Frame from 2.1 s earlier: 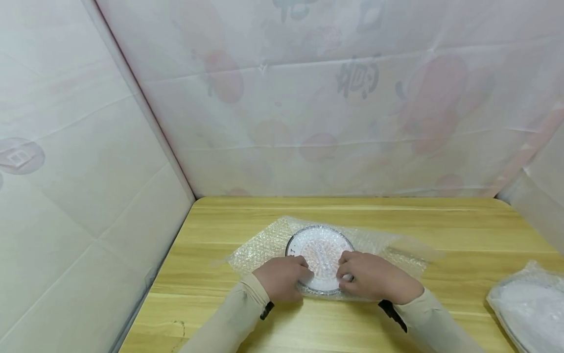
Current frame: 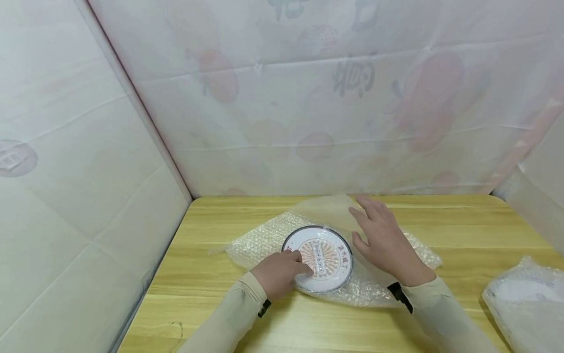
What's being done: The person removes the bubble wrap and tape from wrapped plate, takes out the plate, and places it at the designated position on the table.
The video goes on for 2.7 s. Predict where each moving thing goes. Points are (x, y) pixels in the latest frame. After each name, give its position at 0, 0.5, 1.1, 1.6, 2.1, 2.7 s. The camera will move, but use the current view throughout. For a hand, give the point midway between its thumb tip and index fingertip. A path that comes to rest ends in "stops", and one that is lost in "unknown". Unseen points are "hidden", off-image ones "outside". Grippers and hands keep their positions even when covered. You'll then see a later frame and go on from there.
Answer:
left hand: (309, 279) (308, 279) (308, 280) (309, 280) (312, 284) (318, 288)
right hand: (362, 222) (362, 226) (374, 237) (377, 246) (375, 246) (370, 249)

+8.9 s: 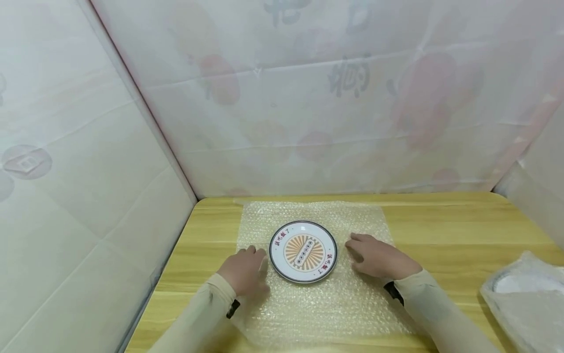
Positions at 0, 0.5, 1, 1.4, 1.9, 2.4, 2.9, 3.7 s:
left hand: (272, 279) (280, 259) stops
right hand: (359, 257) (361, 253) (362, 251) (362, 255) (362, 251) (363, 255) (340, 256) (342, 258)

